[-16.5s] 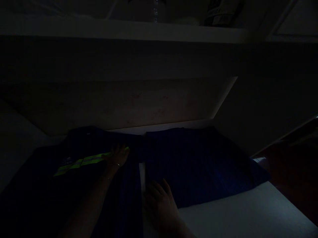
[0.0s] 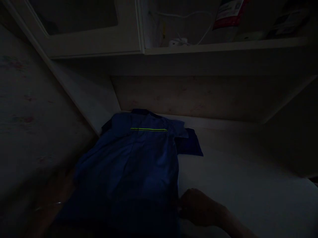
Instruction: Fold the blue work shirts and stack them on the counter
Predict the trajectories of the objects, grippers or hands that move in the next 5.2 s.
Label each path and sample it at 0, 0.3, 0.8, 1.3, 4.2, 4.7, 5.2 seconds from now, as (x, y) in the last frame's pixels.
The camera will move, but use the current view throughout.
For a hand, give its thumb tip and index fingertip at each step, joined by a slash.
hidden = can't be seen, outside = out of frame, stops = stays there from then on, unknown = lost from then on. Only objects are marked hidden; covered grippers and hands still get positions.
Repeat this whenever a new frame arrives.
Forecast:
lighter blue work shirt with thin stripe: (134, 172) (134, 168) (134, 168) (134, 168) (205, 185) (204, 172) (203, 158)
right hand: (181, 208)/(178, 210) (194, 162)/(190, 160) (193, 161)/(189, 160) (193, 162)/(189, 160) (212, 188)/(205, 176) (222, 137)/(218, 136) (216, 132)/(215, 134)

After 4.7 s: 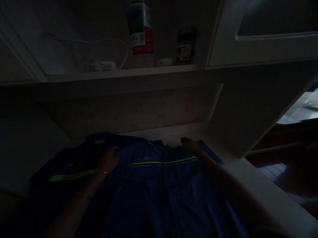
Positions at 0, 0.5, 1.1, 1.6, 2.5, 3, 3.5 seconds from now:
lighter blue work shirt with thin stripe: (166, 198) (164, 179) (170, 201) (170, 201) (170, 201) hidden hidden
left hand: (118, 153)/(119, 149) (142, 143)/(142, 142) (122, 154)/(119, 149) unknown
right hand: (182, 144)/(180, 143) (178, 140)/(178, 141) (184, 156)/(183, 150) (193, 180)/(191, 171) (217, 155)/(216, 153) unknown

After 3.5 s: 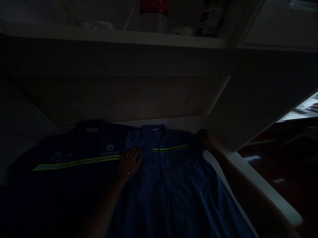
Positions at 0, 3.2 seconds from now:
left hand: (141, 156)/(141, 150) (131, 139)/(124, 125)

